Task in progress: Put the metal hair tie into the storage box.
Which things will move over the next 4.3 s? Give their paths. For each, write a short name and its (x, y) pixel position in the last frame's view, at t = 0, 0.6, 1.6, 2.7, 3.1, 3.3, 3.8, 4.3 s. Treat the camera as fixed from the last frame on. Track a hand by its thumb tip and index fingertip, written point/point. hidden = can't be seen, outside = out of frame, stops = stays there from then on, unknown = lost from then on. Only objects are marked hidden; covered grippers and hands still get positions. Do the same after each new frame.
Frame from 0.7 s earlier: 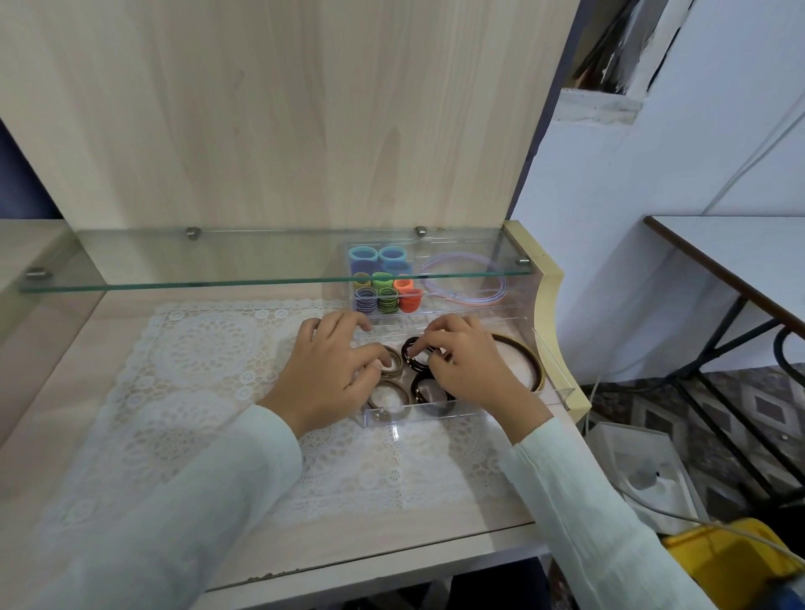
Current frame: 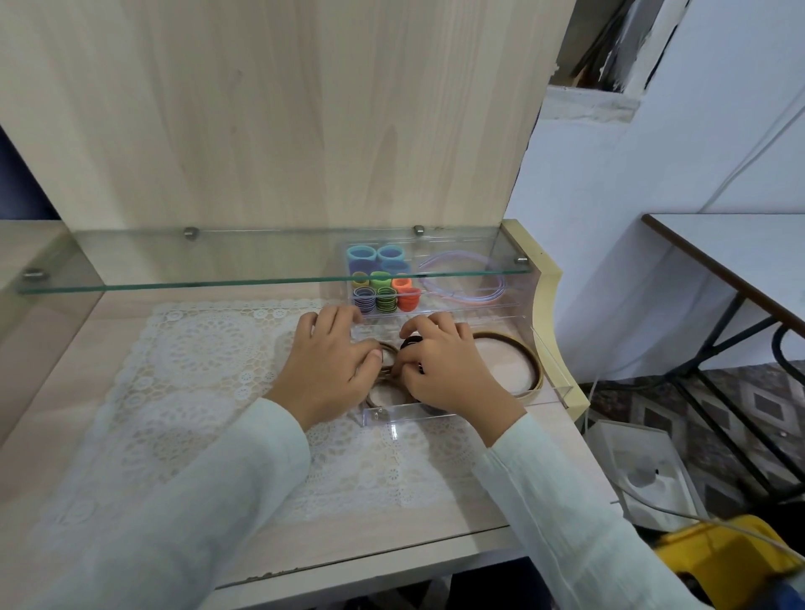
clear plastic storage box drawer: (453, 376) (453, 376) (453, 376) (453, 376) (451, 375) (451, 372) (449, 363) (441, 344)
left hand: (370, 348)/(367, 361) (396, 340)/(399, 340) (409, 336)/(392, 347) (400, 414)/(360, 342) (384, 404)/(352, 354) (381, 402)/(356, 356) (379, 385)/(358, 338) (376, 375)/(357, 338)
right hand: (403, 363)/(395, 371) (460, 340)/(442, 332) (452, 342)/(437, 339) (508, 407)/(549, 349) (508, 411)/(546, 370) (509, 406)/(548, 369) (513, 387)/(548, 366) (493, 371)/(532, 351)

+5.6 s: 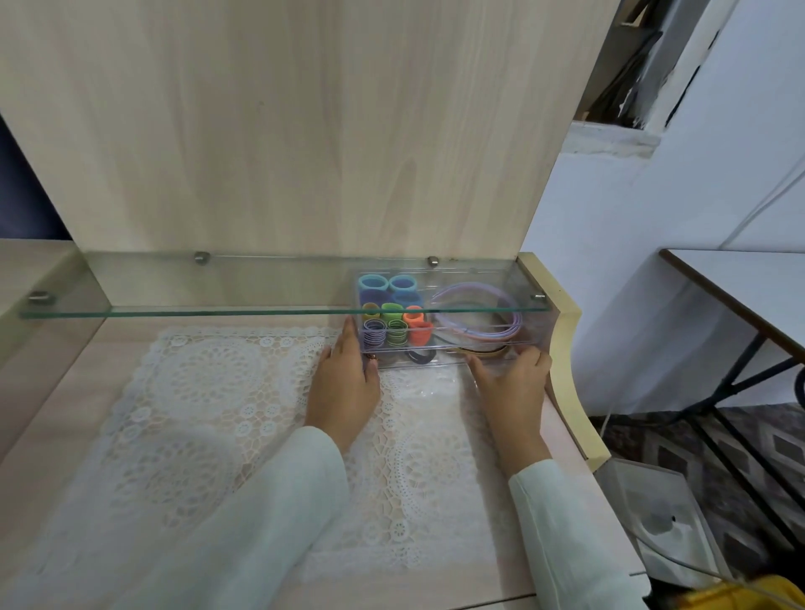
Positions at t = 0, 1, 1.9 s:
left hand: (371, 358)/(346, 313) (370, 328)/(366, 306) (367, 338)/(368, 314)
right hand: (469, 359)/(512, 354) (457, 331)/(534, 326) (457, 339)/(520, 332)

